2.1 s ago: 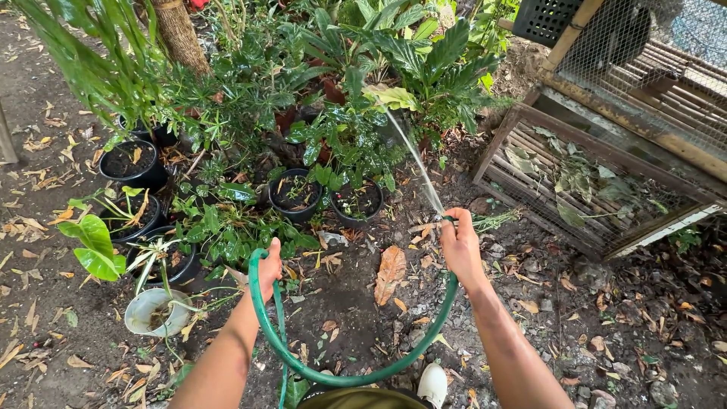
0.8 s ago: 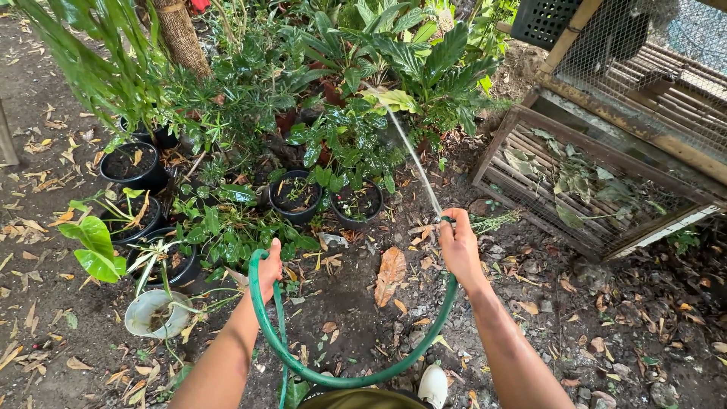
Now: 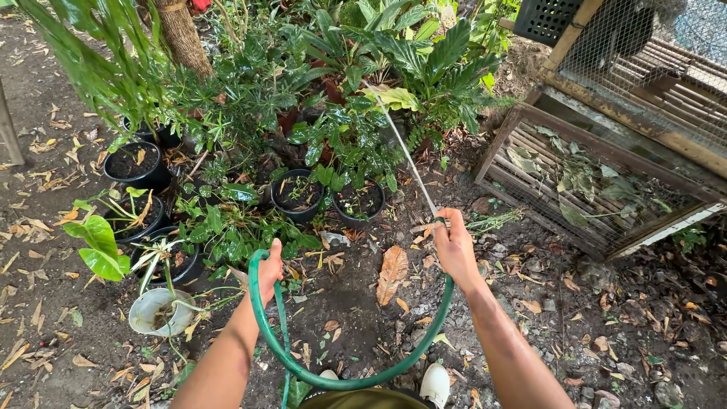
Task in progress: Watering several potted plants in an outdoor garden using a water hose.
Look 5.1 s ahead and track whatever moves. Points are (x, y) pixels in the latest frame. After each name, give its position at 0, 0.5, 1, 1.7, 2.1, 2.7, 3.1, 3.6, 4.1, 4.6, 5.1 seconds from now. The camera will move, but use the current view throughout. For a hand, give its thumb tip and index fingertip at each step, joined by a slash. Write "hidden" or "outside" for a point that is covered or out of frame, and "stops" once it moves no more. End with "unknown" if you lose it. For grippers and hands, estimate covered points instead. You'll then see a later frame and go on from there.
right hand: (438, 224)/(436, 219) (437, 224)/(433, 217) (438, 223)/(435, 216) (437, 222)/(434, 216) (433, 223)/(431, 217) (432, 222)/(429, 217) (432, 223)/(429, 218) (435, 223)/(432, 217) (446, 223)/(444, 219) (453, 223)/(453, 218) (456, 224)/(455, 218)

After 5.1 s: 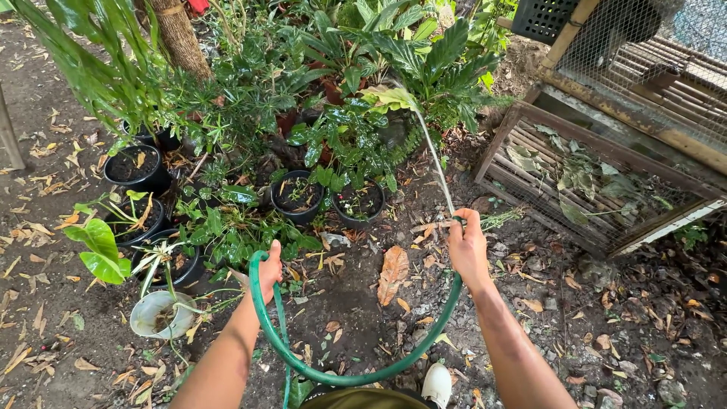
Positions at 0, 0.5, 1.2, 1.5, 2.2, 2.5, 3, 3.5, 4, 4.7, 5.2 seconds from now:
green garden hose: (351, 382) (351, 382) (350, 382) (350, 384) (349, 384) (346, 387) (343, 391) (339, 396) stops
left hand: (277, 241)/(277, 261) (277, 241)/(277, 262) (276, 242)/(276, 263) (275, 243)/(276, 263) (275, 243)/(276, 264) (274, 243)/(278, 262) (268, 246)/(273, 264) (256, 254)/(266, 267) (250, 256)/(256, 275) (248, 256)/(257, 270) (248, 257)/(254, 276)
right hand: (455, 221)/(455, 216) (454, 222)/(452, 217) (451, 223)/(449, 217) (448, 222)/(447, 217) (444, 222)/(441, 218) (433, 222)/(431, 216) (410, 223)/(407, 219) (396, 226)/(393, 223) (385, 228)/(382, 223) (392, 220)/(389, 216) (393, 221)/(390, 216)

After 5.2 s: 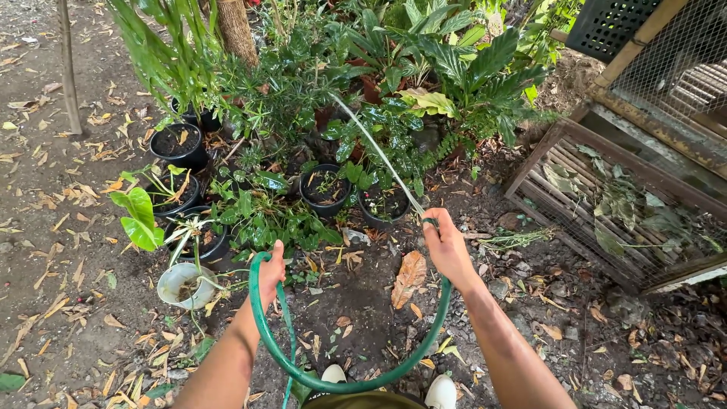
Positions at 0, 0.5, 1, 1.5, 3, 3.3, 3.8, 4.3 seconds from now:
green garden hose: (346, 389) (347, 389) (347, 390) (347, 390) (347, 390) (342, 398) outside outside
left hand: (280, 241)/(283, 260) (280, 242)/(284, 259) (279, 242)/(280, 263) (280, 243)/(283, 262) (282, 241)/(288, 256) (272, 247)/(276, 264) (242, 273)/(250, 294) (238, 307)/(248, 322)
right hand: (426, 225)/(423, 220) (426, 227)/(423, 221) (426, 227)/(424, 223) (428, 227)/(425, 223) (431, 228)/(428, 223) (420, 231)/(417, 226) (392, 234)/(389, 229) (387, 246)/(382, 241)

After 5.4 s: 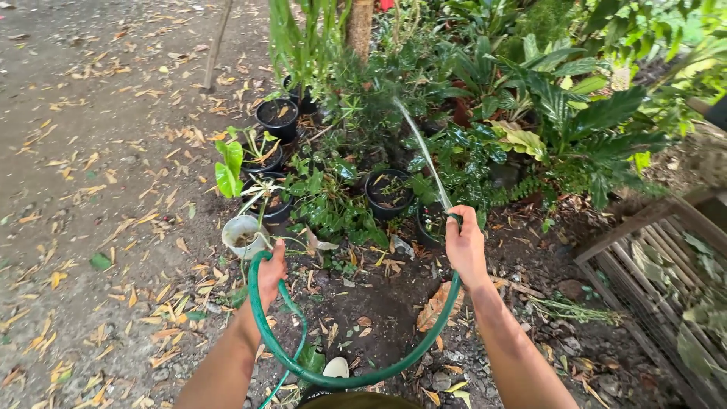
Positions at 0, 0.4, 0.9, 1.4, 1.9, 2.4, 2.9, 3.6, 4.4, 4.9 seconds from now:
green garden hose: (349, 383) (351, 369) (354, 358) (360, 348) (360, 342) (356, 344) (377, 361) (409, 388) (263, 367) (170, 343)
left hand: (281, 240)/(282, 257) (297, 226)/(295, 246) (312, 214)/(316, 226) (322, 205)/(319, 225) (324, 203)/(323, 220) (321, 205)/(318, 223) (285, 231)/(285, 248) (242, 314)/(266, 322) (42, 345)/(79, 371) outside
right hand: (451, 218)/(453, 212) (466, 219)/(468, 214) (472, 216)/(473, 211) (476, 212)/(476, 207) (478, 210)/(478, 204) (472, 209)/(473, 203) (457, 201)/(455, 196) (427, 208)/(425, 204) (304, 202)/(305, 199) (253, 194)/(255, 191)

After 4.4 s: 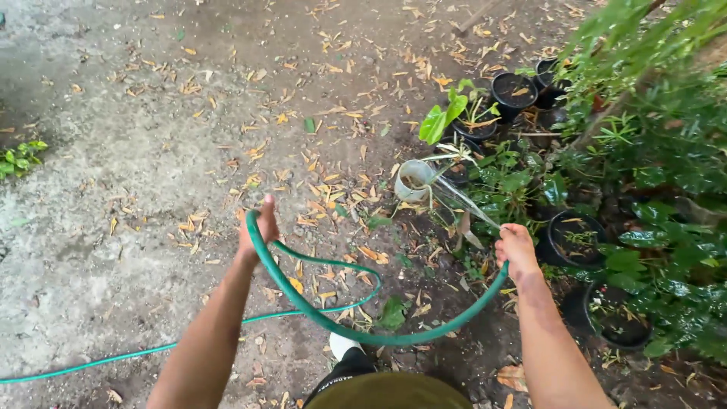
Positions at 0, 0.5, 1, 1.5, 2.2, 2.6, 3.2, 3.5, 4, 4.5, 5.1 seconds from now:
green garden hose: (375, 340) (326, 256) (326, 190) (336, 111) (303, 18) (326, 0) outside outside outside outside outside
left hand: (270, 197)/(275, 230) (230, 130)/(224, 154) (250, 80)/(246, 89) (298, 11)/(295, 27) outside outside outside outside outside outside outside
right hand: (502, 229)/(503, 226) (454, 182)/(457, 180) (437, 171)/(436, 174) (440, 116)/(441, 117) (409, 35)/(414, 37) (420, 34)/(426, 37) (450, 36)/(454, 43) (455, 26)/(458, 33) outside/(455, 6) outside outside

